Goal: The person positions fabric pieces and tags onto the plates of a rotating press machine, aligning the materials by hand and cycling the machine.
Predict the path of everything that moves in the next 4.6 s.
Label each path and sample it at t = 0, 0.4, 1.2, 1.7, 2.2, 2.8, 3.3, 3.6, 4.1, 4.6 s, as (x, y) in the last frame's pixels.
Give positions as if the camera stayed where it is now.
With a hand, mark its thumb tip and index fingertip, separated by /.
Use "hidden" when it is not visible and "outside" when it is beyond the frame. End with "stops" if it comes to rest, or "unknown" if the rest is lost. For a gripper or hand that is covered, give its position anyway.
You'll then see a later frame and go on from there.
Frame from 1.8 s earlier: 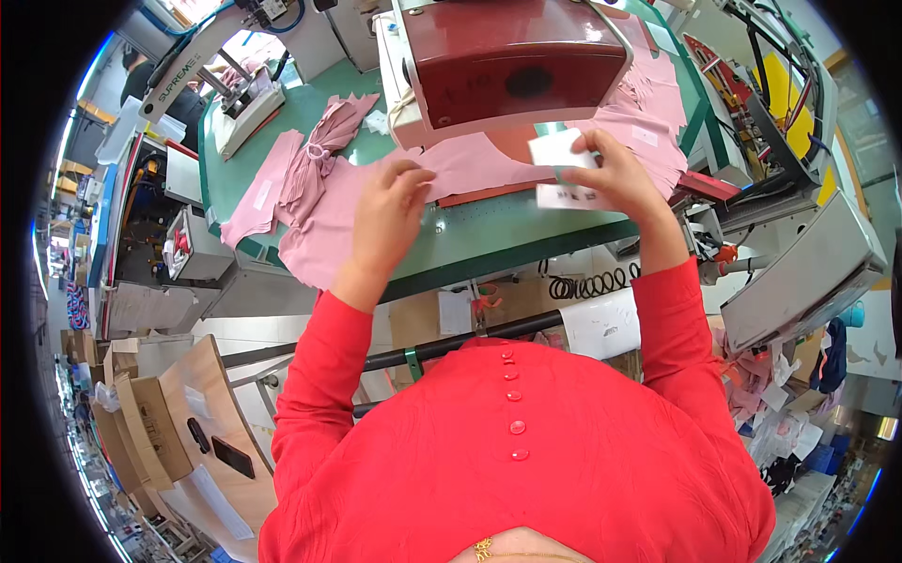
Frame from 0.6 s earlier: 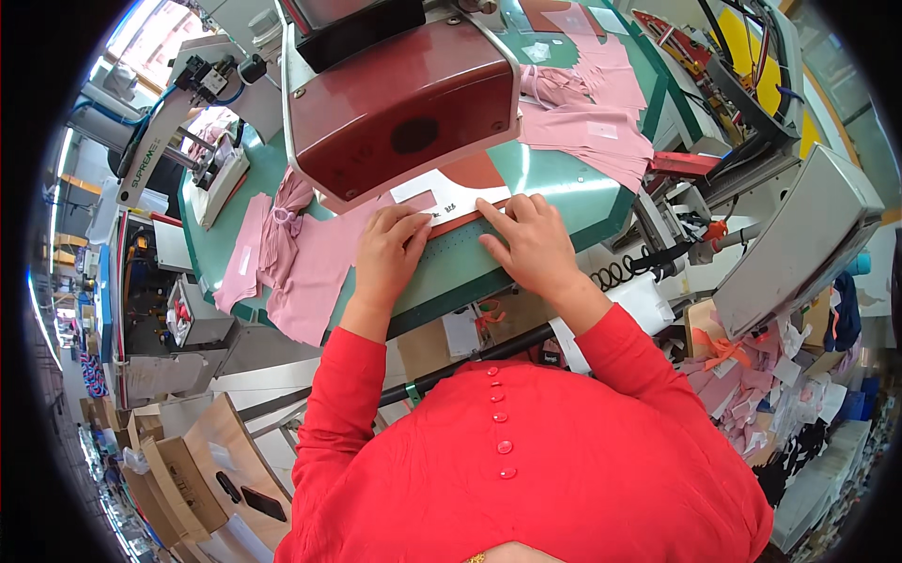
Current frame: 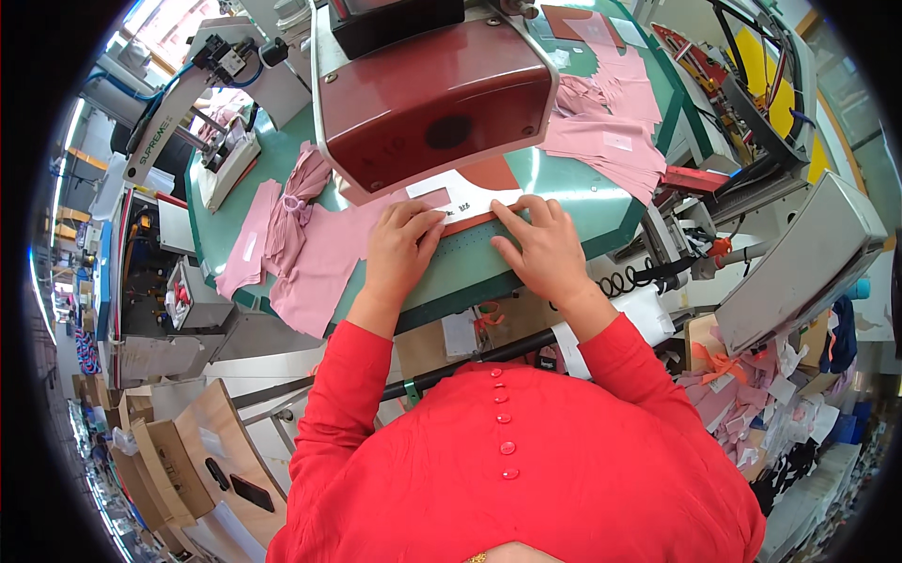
small translucent label: hidden hidden hidden hidden hidden (363, 159) (438, 197) stops
left hand: (438, 227)/(440, 215) (471, 250)/(466, 220) (497, 259)/(472, 213) (494, 251)/(471, 211) (354, 167)/(354, 156) (366, 161)/(363, 157) (431, 199)/(429, 195) (420, 206)/(426, 199) (419, 209)/(429, 201) (414, 210)/(430, 201)
right hand: (501, 239)/(498, 204) (498, 237)/(497, 204) (504, 236)/(500, 202) (485, 202)/(480, 198) (480, 208)/(482, 204) (476, 206)/(473, 202) (471, 208)/(461, 204) stops

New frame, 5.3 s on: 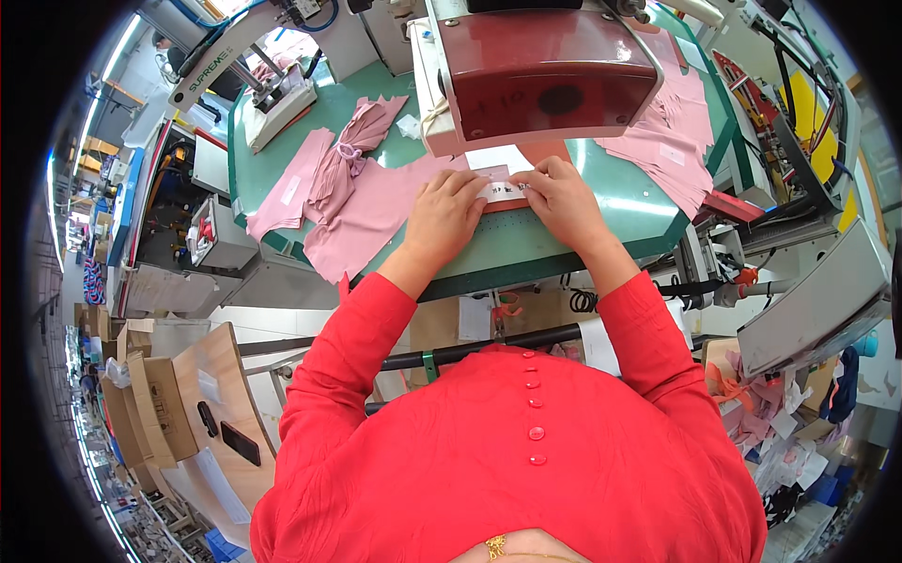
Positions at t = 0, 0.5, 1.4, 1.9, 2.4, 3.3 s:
white notched card template: (514, 170) (516, 168) (512, 170) (514, 167) (533, 153) (669, 279)
left hand: (482, 201)/(486, 179) (482, 200)/(486, 178) (489, 218)/(484, 190) (503, 206)/(498, 181) (529, 217)/(533, 189) (373, 367)/(363, 357)
right hand: (530, 188)/(517, 178) (529, 187)/(516, 179) (531, 189)/(516, 168) (529, 189)/(525, 157) (539, 177)/(547, 140) (679, 280)/(677, 258)

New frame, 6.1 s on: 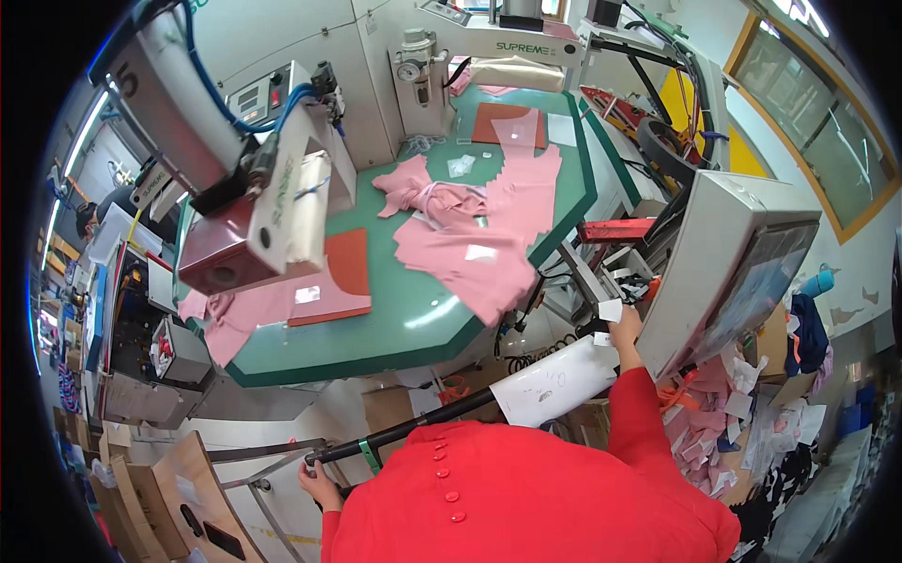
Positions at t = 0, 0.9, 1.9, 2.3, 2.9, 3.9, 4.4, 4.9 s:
white notched card template: (609, 318) (527, 215) (422, 266) (417, 266) (534, 272) (547, 204) (477, 284) (418, 330)
pink fabric piece: (517, 142) (517, 142) (352, 275) (366, 268) (470, 259) (499, 199) (501, 209) (501, 209)
pink fabric piece: hidden (304, 320) (304, 320) (304, 320) (304, 320) (304, 320) (304, 320) (274, 335)
left hand: (314, 459)/(305, 460) (377, 278)/(375, 270) (322, 282)/(322, 281) (327, 261)/(334, 260) (425, 247)/(436, 231) (465, 197)/(465, 184) (287, 334)/(281, 334) (282, 341)/(275, 337)
right hand: (604, 314)/(614, 308) (532, 215)/(533, 207) (433, 263)/(434, 255) (425, 268)/(425, 251) (521, 269)/(519, 250) (548, 203)/(545, 193) (488, 269)/(478, 258) (430, 319)/(405, 300)

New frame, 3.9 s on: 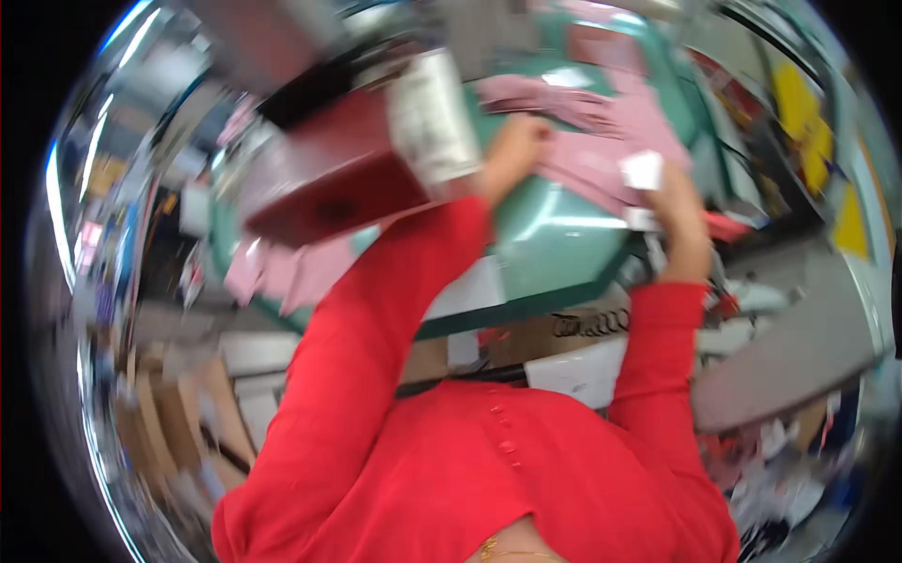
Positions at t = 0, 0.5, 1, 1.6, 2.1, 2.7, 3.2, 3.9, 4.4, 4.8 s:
white notched card template: (643, 180) (542, 260) (461, 302) (476, 307) (484, 288) (494, 287) (478, 286) (482, 204) (532, 206) (539, 215)
pink fabric piece: (318, 267) (318, 267) (300, 285) (313, 285) (317, 274) (325, 270) (291, 294) (413, 231) (419, 220) (420, 220)
left hand: (549, 148)/(551, 133) (320, 274)/(313, 273) (315, 278)/(308, 272) (320, 271)/(303, 266) (293, 268)/(294, 264) (311, 250)/(308, 239) (314, 267)/(310, 263) (397, 226)/(400, 220) (372, 222)/(369, 210) (362, 227)/(359, 214)
right hand: (645, 180)/(643, 167) (558, 246)/(549, 231) (476, 294)/(453, 265) (489, 294)/(467, 273) (496, 274)/(467, 250) (509, 273)/(483, 255) (466, 279)/(441, 243) (481, 190)/(476, 172) (522, 215)/(537, 180) (537, 231)/(554, 206)

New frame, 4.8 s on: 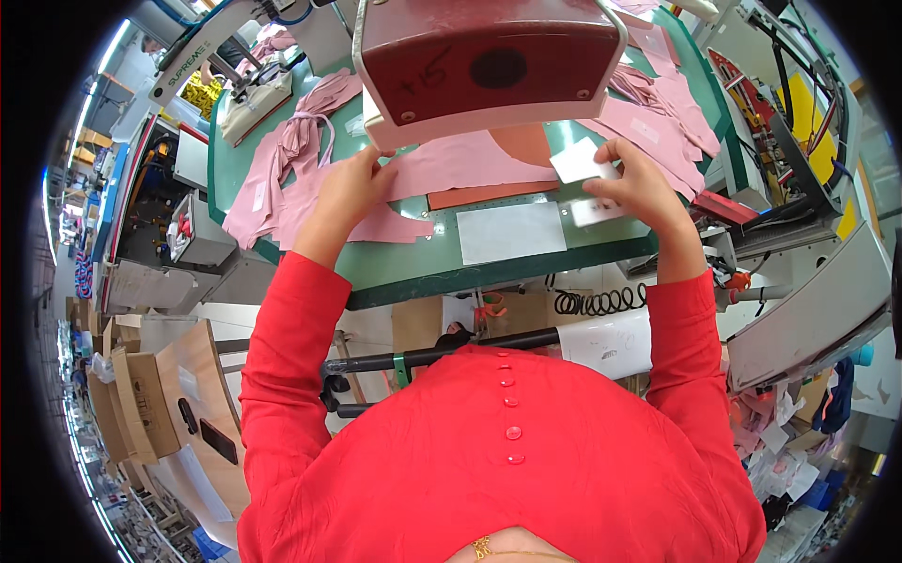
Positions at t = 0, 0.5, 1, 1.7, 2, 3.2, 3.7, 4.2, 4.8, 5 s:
white notched card template: (588, 169) (507, 157) (495, 159) stops
pink fabric piece: (459, 165) (411, 168) stops
left hand: (388, 171)/(383, 159) (481, 189)/(484, 162) (469, 188)/(468, 174) unknown
right hand: (587, 184)/(602, 162) (518, 144)/(505, 118) (553, 186)/(545, 163) (546, 210)/(542, 182) (547, 211)/(543, 183) (552, 207)/(547, 178) (518, 179)/(517, 175) (520, 179)/(516, 172) (520, 180)/(515, 174) (514, 179)/(503, 174)

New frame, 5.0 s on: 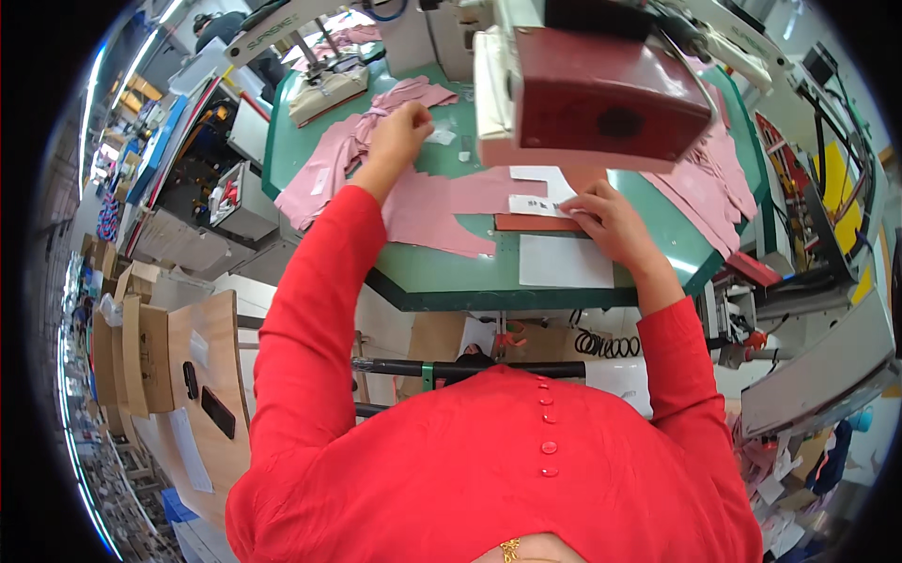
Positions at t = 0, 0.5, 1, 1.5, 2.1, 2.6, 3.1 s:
small translucent label: (438, 125) (526, 186) (528, 187) (533, 188) stops
left hand: (427, 129)/(421, 123) (521, 185)/(517, 178) (517, 188)/(515, 184) (521, 190)/(520, 186) (530, 208)/(540, 185) stops
right hand: (574, 214)/(564, 208) (575, 215)/(563, 208) (575, 217)/(562, 210) (576, 216)/(554, 199) (573, 218)/(544, 193) (571, 216)/(551, 198) (574, 218)/(551, 196)

